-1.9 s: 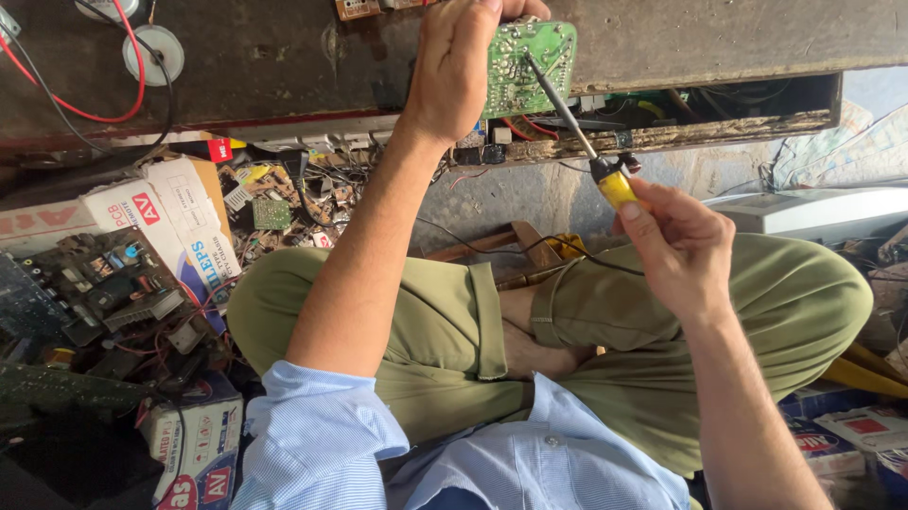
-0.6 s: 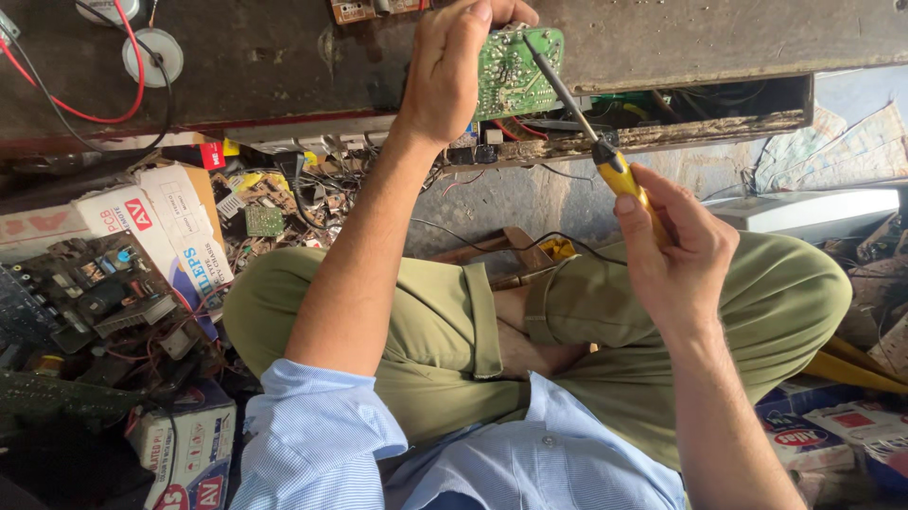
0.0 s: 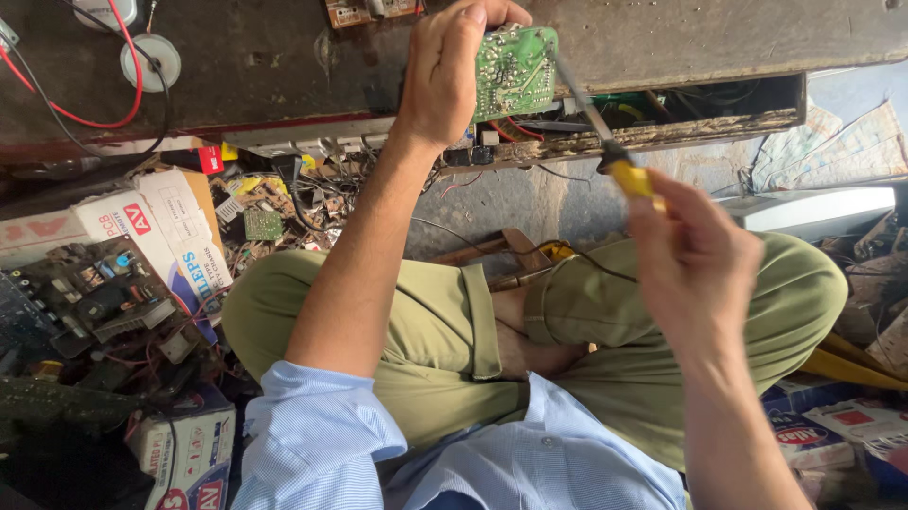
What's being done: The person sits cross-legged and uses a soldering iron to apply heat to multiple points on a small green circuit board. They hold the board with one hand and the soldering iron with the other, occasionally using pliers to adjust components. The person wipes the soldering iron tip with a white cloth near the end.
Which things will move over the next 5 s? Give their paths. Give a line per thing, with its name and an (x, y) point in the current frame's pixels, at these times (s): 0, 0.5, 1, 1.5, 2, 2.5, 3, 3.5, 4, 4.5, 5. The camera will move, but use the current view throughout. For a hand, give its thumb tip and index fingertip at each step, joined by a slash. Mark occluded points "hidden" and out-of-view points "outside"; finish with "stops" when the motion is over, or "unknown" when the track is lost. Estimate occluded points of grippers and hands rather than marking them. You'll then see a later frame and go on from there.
small green and brown circuit board: (511, 71) (514, 66) (515, 68) (512, 67) (525, 30) (487, 77) (485, 72) (478, 54) (480, 57) (474, 85) (467, 115)
yellow-handled soldering iron: (614, 156) (614, 169) (588, 171) (617, 164) (845, 186) (577, 167) hidden hidden hidden hidden hidden
wooden tool drawer: (624, 122) (624, 122) (624, 122) (624, 122) (624, 122) (624, 122) (624, 122) (644, 114) (633, 118) (633, 170) (633, 170)
left hand: (468, 8)/(512, 24) (468, 0)/(502, 8) (468, 3)/(505, 21) (464, 6)/(507, 23) (538, 55)/(531, 15) (477, 150)/(495, 128) (465, 158)/(440, 135) (458, 71)/(467, 87) (462, 26)/(465, 58) (470, 95)/(441, 105) (394, 125)/(386, 96)
right hand: (648, 213)/(653, 184) (645, 217)/(650, 191) (614, 210)/(609, 190) (655, 227)/(665, 199) (806, 237)/(810, 217) (559, 165)/(574, 149) (549, 110)/(551, 107) (589, 172)/(604, 123) (580, 195)/(578, 142) (698, 227)/(697, 194) (670, 210)/(670, 186)

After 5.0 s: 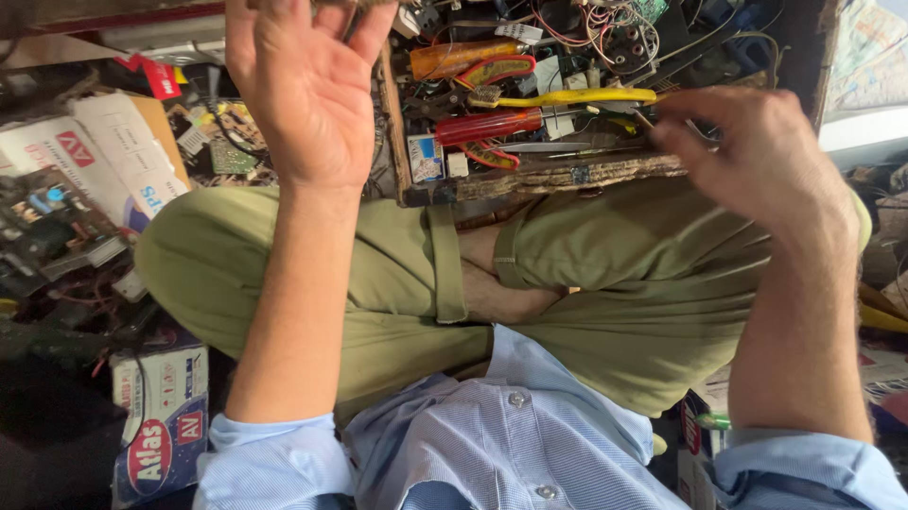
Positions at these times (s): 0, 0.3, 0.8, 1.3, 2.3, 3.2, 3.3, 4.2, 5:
small green and brown circuit board: (390, 3) (381, 30) (411, 34) (505, 6) outside outside outside (505, 19) (472, 26)
thin metal pick tool: (645, 122) (665, 89) (711, 10) outside (669, 42) (643, 22) (643, 23) (556, 122) (556, 122)
white plastic rotary component: hidden (388, 23) (420, 36) (541, 18) outside (546, 4) (544, 7) (527, 9) outside
left hand: (284, 12)/outside (342, 62)/outside (379, 59)/outside (501, 24)/outside (534, 3)/outside (530, 23)/outside (525, 27)/outside (500, 49)/outside (492, 72)/outside
right hand: (662, 131)/(667, 101) (589, 221)/(610, 142) (583, 214)/(593, 163) outside (636, 39)/(688, 27) (619, 21)/(645, 10) (619, 18)/(641, 10) (576, 93)/outside outside

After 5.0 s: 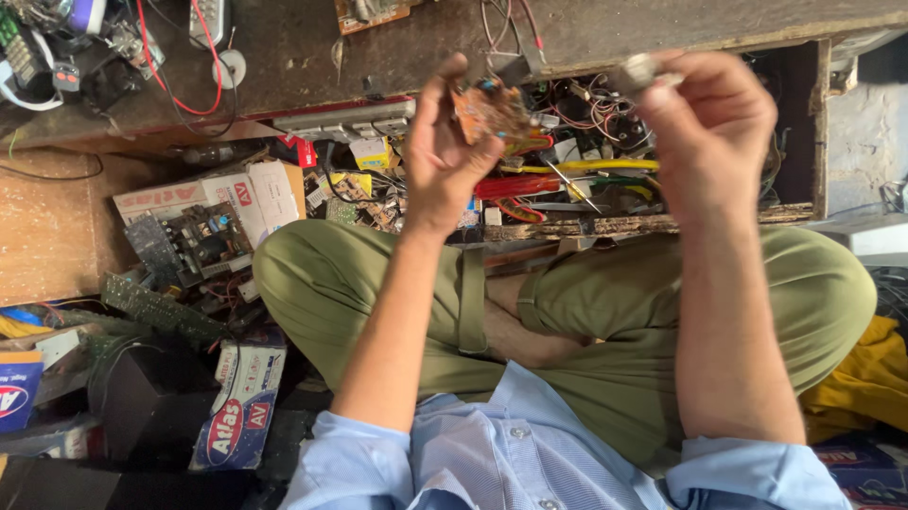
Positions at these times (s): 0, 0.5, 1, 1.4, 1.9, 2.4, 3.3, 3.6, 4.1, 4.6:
small green and brown circuit board: (492, 113) (379, 52) (402, 65) stops
white plastic rotary component: (641, 71) (698, 79) (657, 113) (566, 233) (506, 287) (577, 237) (573, 145) (564, 113) stops
green-handled brush: hidden hidden hidden outside outside outside outside outside outside (810, 497)
left hand: (502, 143)/(461, 59) (397, 73)/(350, 16) (414, 79)/(340, 20) (541, 248)/(543, 200) (511, 307)/(496, 256) (582, 253)/(572, 212) (549, 154)/(572, 124) (543, 117)/(569, 84) (540, 122)/(571, 89) (550, 124)/(566, 90)
right hand: (650, 92)/(668, 69) (732, 82)/(703, 83) (680, 114)/(655, 109) (596, 228)/(570, 224) (670, 267)/(658, 253) outside (855, 507)/outside outside outside outside

